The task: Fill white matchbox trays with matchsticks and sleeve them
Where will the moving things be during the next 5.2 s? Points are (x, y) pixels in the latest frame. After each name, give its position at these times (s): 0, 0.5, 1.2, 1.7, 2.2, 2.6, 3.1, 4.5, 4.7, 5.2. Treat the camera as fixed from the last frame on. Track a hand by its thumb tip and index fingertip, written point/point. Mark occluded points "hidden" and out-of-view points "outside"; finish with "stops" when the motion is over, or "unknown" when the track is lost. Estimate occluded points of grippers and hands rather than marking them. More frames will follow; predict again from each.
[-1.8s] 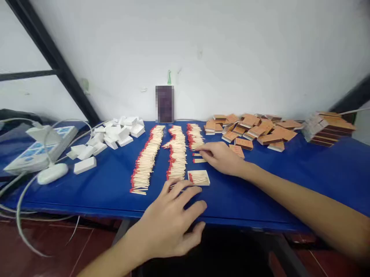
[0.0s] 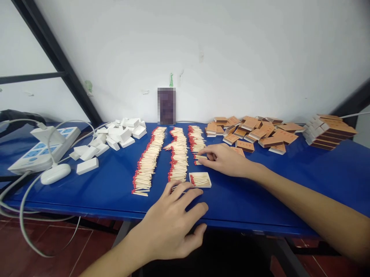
small bunch of red-tipped matchsticks: (201, 161) (200, 162) (201, 163) (202, 163) (203, 160) (205, 161) (208, 161) (201, 178) stops
right hand: (198, 159)/(197, 160) (200, 164)/(198, 161) (200, 162)/(199, 165) (201, 162)/(202, 166) (204, 163)/(202, 164) (206, 162)/(204, 165) (210, 163)/(207, 166) (202, 178)/(197, 181) stops

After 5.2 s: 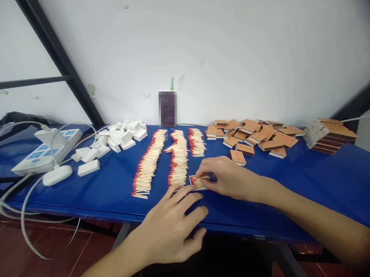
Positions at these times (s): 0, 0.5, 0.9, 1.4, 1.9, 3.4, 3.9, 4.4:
right hand: (203, 178)/(196, 183) (200, 177)/(194, 178) (209, 170)/(201, 172) (203, 176)/(200, 179) (200, 178)/(203, 182) (204, 159)/(198, 159) (202, 155)/(198, 157) (203, 156)/(199, 157)

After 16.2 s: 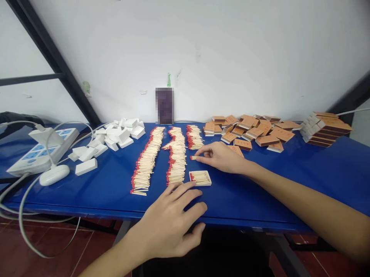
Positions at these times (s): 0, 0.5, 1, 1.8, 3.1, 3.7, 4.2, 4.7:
small bunch of red-tipped matchsticks: (197, 158) (199, 160) (202, 163) (197, 169) (199, 176) (200, 177) hidden hidden
left hand: (201, 222)/(207, 210) (201, 227)/(207, 221) (202, 228)/(206, 220) (201, 228)/(206, 220) (200, 222)/(205, 209) (200, 221)/(206, 210) (200, 221)/(205, 209) (191, 187)/(196, 182)
right hand: (194, 158)/(195, 160) (198, 160)/(200, 163) (202, 161)/(208, 165) (199, 169)/(204, 171) (197, 171)/(199, 174) (196, 172)/(197, 174) (201, 163)/(200, 164) (228, 151)/(235, 150)

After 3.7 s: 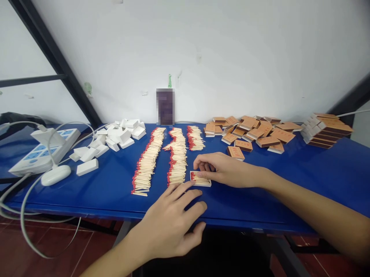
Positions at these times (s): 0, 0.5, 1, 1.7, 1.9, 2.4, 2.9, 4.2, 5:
white matchbox tray: (201, 178) (201, 178) (201, 179) (200, 180) (202, 182) (204, 186) (203, 185) (201, 189) hidden
orange matchbox sleeve: (236, 153) (236, 153) (235, 152) (223, 181) (223, 179) (220, 183) (214, 183) (212, 187) (216, 186)
left hand: (201, 222)/(207, 211) (201, 222)/(205, 209) (192, 188)/(197, 183) (201, 186)/(202, 174) (203, 189)/(204, 177) (204, 195)/(205, 181) (207, 196)/(203, 187) (214, 206)/(195, 186) (217, 205)/(198, 198)
right hand: (197, 173)/(198, 175) (202, 164)/(200, 165) (229, 152)/(235, 151) (226, 190)/(216, 180) (224, 189)/(217, 178) (222, 192)/(215, 180) (216, 194)/(210, 184) (212, 195)/(208, 189) (219, 193)/(212, 187)

